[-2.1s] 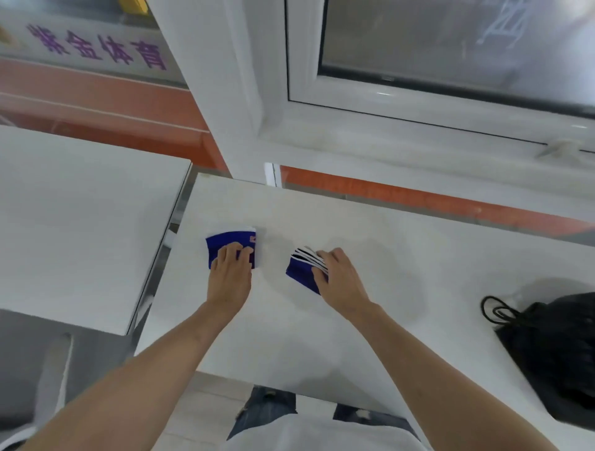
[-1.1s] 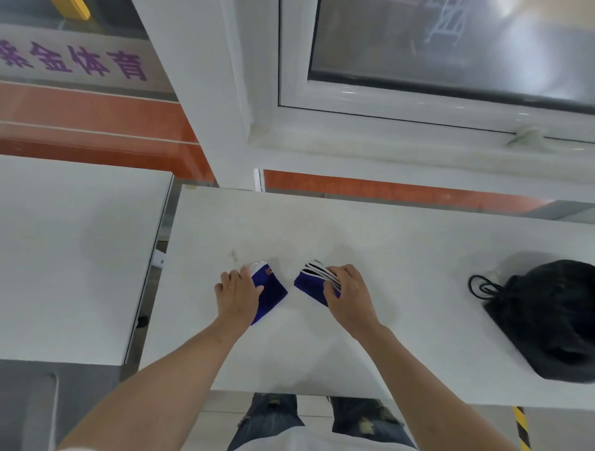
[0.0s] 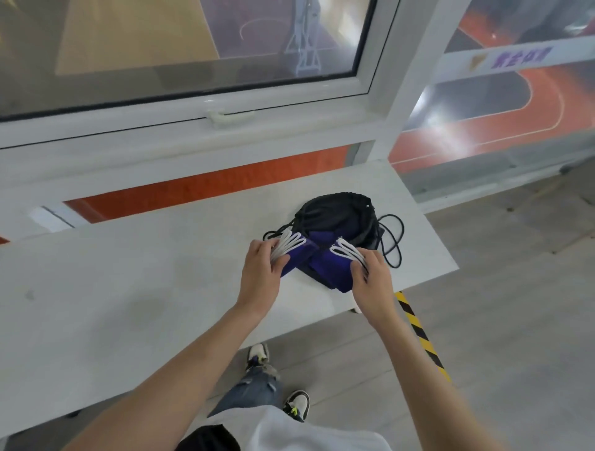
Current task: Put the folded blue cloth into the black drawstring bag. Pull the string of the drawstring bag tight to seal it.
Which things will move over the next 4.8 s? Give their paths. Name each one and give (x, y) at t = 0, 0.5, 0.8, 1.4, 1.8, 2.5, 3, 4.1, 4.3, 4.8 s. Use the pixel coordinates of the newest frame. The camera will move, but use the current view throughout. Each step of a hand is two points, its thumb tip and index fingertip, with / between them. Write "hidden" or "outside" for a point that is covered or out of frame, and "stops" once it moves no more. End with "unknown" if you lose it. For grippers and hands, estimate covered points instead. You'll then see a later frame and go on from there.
folded blue cloth with white trim: (294, 252) (321, 199) (324, 196) (326, 206) (331, 202) (330, 216) (313, 226) (325, 206) (333, 188) hidden
folded blue cloth with white trim: (337, 265) (365, 200) (353, 198) (354, 218) (367, 194) (367, 194) (367, 194) (359, 190) (370, 174) hidden
black drawstring bag: (333, 232) (333, 232) (333, 232) (333, 232) (333, 232) (336, 243) (341, 238) (335, 228) (337, 212) (330, 205)
left hand: (284, 254)/(276, 240) (312, 198)/(302, 188) (316, 191)/(308, 184) (320, 204)/(313, 198) (331, 198)/(324, 190) (297, 206)/(295, 214) (302, 203)/(301, 205) (279, 188)/(283, 200) (273, 172)/(278, 183) (253, 162)/(261, 169)
right hand: (357, 263)/(350, 251) (380, 200)/(374, 192) (360, 198)/(351, 195) (354, 221)/(349, 223) (340, 199)/(329, 180) (341, 209)/(336, 204) (322, 223)/(314, 221) (381, 170)/(385, 179) (387, 144)/(391, 153) (395, 134)/(398, 155)

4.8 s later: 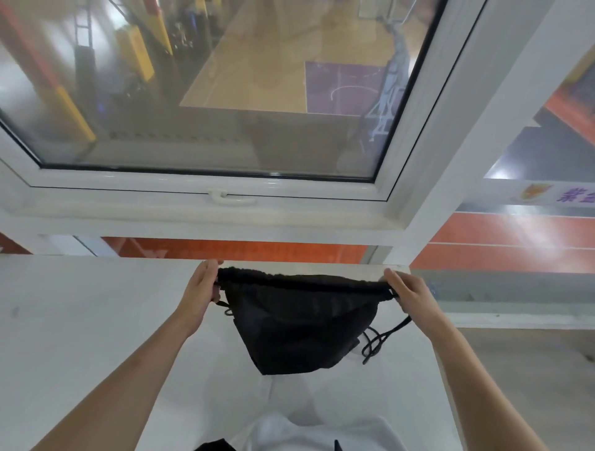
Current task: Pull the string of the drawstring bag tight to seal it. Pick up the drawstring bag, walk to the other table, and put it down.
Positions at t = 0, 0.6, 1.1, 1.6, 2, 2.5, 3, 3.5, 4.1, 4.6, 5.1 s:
black drawstring bag: (299, 320) (297, 322) (295, 325) (293, 326) (294, 328) (295, 325) (296, 328) (290, 326) (287, 333) (274, 334) outside
left hand: (215, 260)/(227, 267) (216, 276)/(215, 293) (245, 287)/(244, 295) (211, 289)/(218, 300) (240, 305)/(237, 317) (243, 283)/(238, 296) (207, 287)/(216, 298) (222, 309)/(229, 323) (221, 315)/(223, 314) (161, 348)/(151, 334) outside
right hand: (384, 270)/(385, 293) (386, 290)/(392, 306) (361, 302)/(370, 313) (376, 298)/(374, 311) (354, 308)/(359, 316) (359, 288)/(363, 305) (371, 293)/(369, 306) (297, 284)/(304, 262) (289, 305)/(291, 282) (236, 304)/(230, 282) outside

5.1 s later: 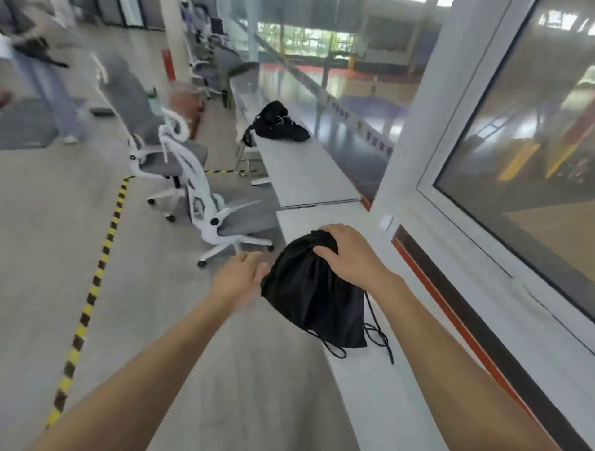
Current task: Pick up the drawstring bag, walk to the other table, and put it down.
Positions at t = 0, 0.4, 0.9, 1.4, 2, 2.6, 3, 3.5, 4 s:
black drawstring bag: (314, 293) (106, 279) outside outside outside outside outside outside outside
left hand: (262, 265)/(262, 262) (23, 280)/(25, 275) outside outside outside outside outside outside outside
right hand: (316, 246)/(320, 229) (99, 232)/(108, 219) outside outside outside outside outside outside outside

